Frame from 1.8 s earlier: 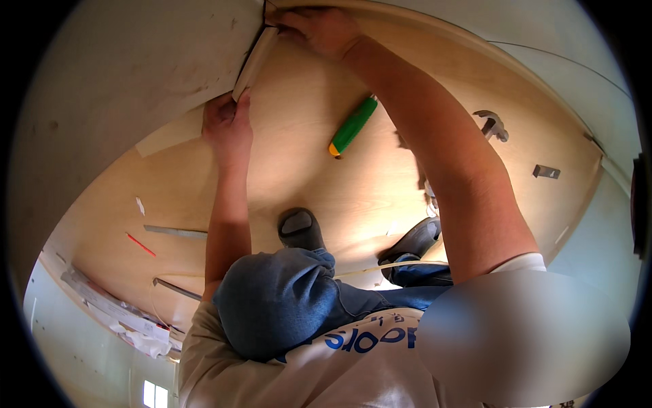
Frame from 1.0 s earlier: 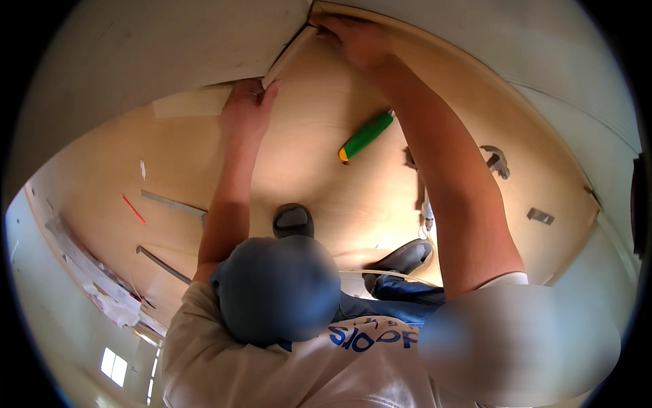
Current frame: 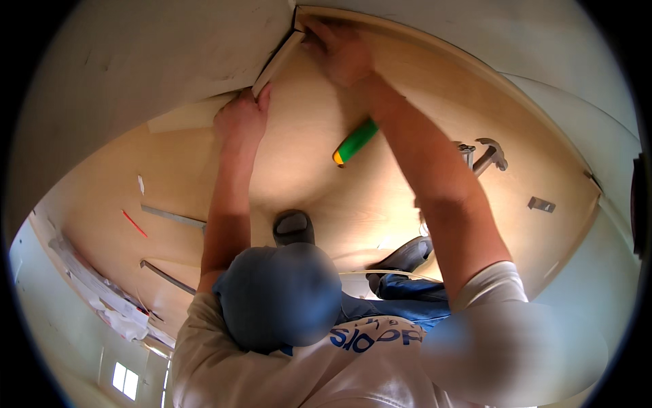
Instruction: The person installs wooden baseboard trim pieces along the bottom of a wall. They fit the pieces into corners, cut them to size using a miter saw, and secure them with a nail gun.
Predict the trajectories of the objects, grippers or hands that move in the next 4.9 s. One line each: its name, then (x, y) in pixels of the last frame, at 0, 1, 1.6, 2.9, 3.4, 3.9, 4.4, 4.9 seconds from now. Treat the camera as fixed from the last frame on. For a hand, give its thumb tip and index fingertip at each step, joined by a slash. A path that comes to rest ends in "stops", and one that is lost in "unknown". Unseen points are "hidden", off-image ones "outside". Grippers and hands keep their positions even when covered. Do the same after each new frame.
left hand: (269, 86)/(249, 105) (266, 91)/(253, 101) (257, 101)/(253, 103) (260, 98)/(253, 103) (266, 96)/(254, 101) (266, 94)/(253, 101) (267, 88)/(252, 101) (267, 88)/(252, 102)
right hand: (306, 45)/(308, 22) (271, 70)/(298, 54) (268, 72)/(292, 52) (269, 71)/(293, 52) (272, 65)/(294, 51) (270, 66)/(293, 52) (290, 44)/(314, 28) (289, 49)/(309, 36)

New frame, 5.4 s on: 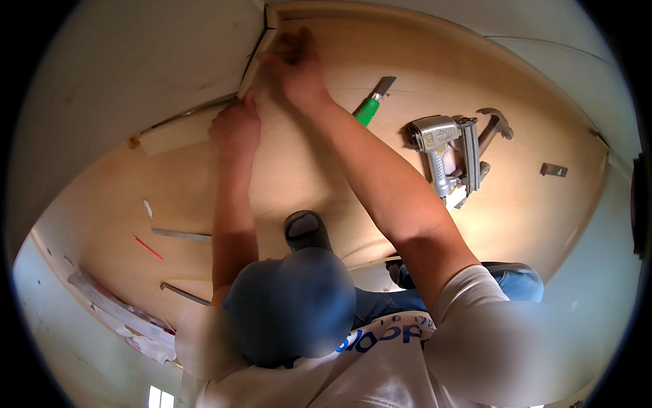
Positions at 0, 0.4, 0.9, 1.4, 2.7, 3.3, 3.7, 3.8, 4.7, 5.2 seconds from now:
short wooden baseboard piece: (256, 63) (254, 63) (253, 65) (258, 63) (266, 57) (262, 64) (262, 69) (261, 68) hidden outside
right hand: (262, 60)/(300, 31) (259, 65)/(288, 35) (260, 64)/(291, 33) (261, 61)/(288, 27) (311, 62)/(315, 26) (335, 72)/(341, 36) (334, 72)/(341, 38) (335, 73)/(340, 38) (450, 366)/(454, 356) outside

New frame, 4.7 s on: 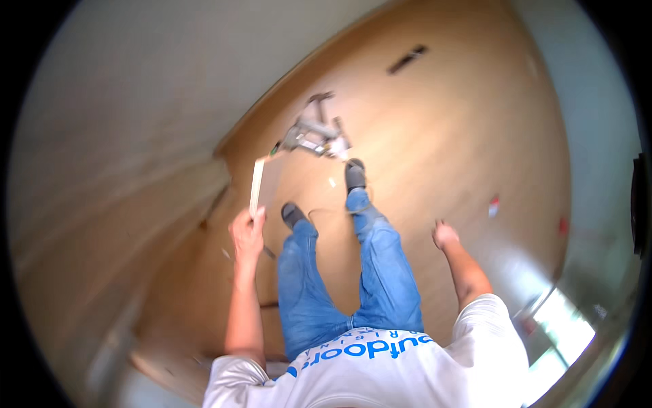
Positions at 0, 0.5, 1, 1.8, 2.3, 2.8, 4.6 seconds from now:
short wooden baseboard piece: (266, 186) (343, 233) (493, 201) (552, 234) (561, 269) (564, 290) (553, 311)
left hand: (262, 210)/(260, 217) (346, 236)/(324, 241) (496, 198)/(486, 202) (557, 232)/(555, 225) (561, 246)/(561, 243) (566, 290)/(565, 287) (537, 321)/(536, 317)
right hand: (433, 232)/(437, 224) (415, 327)/(413, 326) (449, 325)/(444, 325) (509, 311)/(504, 311) (526, 312)/(522, 313) (532, 321)/(529, 322) (554, 313)/(554, 310)

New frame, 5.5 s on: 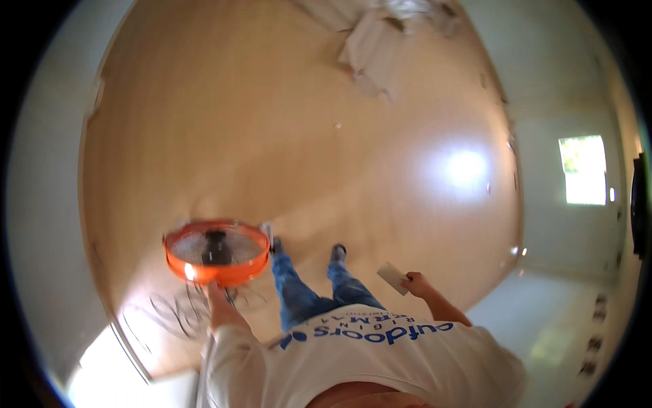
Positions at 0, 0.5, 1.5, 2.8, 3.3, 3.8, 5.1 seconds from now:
short wooden baseboard piece: (394, 278) (400, 280) (399, 273) (341, 275) (261, 332) hidden (123, 399)
orange floor fan: (217, 251) (214, 242) (212, 252) (213, 273) (213, 273) hidden hidden
left hand: (216, 280)/(215, 276) (206, 271)/(202, 271) (183, 261)/(180, 252) outside outside unknown
right hand: (401, 284)/(405, 280) (407, 283)/(412, 285) (404, 278)/(410, 276) (344, 277)/(348, 269) (280, 334)/(278, 324) (185, 347)/(184, 336) (120, 399)/(119, 394)

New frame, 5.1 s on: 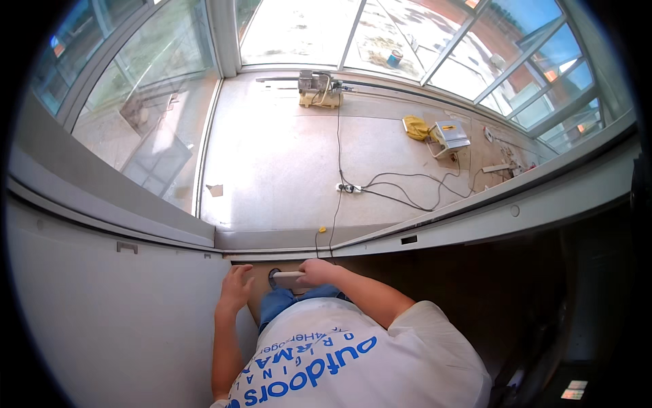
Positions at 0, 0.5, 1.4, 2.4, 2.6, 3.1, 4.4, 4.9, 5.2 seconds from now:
short wooden baseboard piece: (290, 278) (229, 196) (277, 92) hidden hidden (434, 60) (517, 104) (526, 114) (533, 123)
left hand: (250, 279)/(248, 267) (228, 202)/(224, 203) (279, 87)/(272, 96) (388, 58)/(383, 59) (409, 46)/(404, 47) (436, 57)/(429, 57) (519, 103)/(515, 104) (529, 116)/(524, 115) (535, 124)/(531, 122)
right hand: (300, 281)/(303, 276) (282, 179)/(283, 177) (390, 158)/(391, 164) (432, 13)/(432, 14) (446, 19)/(445, 20) (481, 69)/(480, 70) (523, 123)/(522, 126) (532, 124)/(530, 124) (534, 127)/(532, 126)

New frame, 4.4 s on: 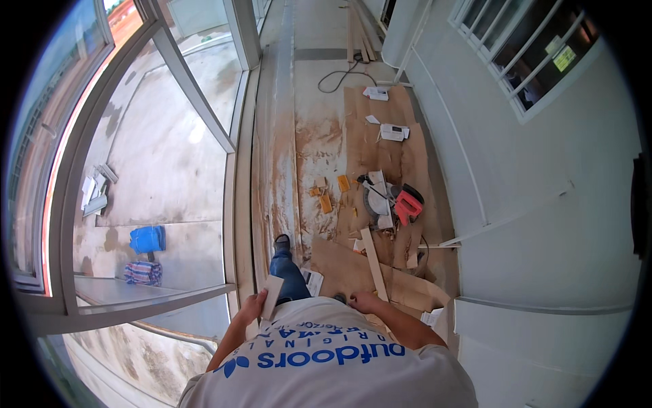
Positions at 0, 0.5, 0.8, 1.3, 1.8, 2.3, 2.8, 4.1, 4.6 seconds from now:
short wooden baseboard piece: (271, 297) (278, 214) (297, 168) (351, 132) (380, 168) (383, 189) stops
left hand: (265, 290)/(269, 300) (284, 202)/(274, 212) (302, 160)/(289, 167) (358, 128)/(346, 134) (378, 162)/(380, 161) (381, 185)/(384, 185) stops
right hand: (349, 305)/(352, 301) (343, 247)/(340, 257) (340, 215)/(334, 226) (311, 174)/(303, 181) (346, 186)/(343, 189) (360, 183)/(358, 183) (359, 180)/(358, 184) (351, 207)/(355, 211) (354, 206)/(358, 212)

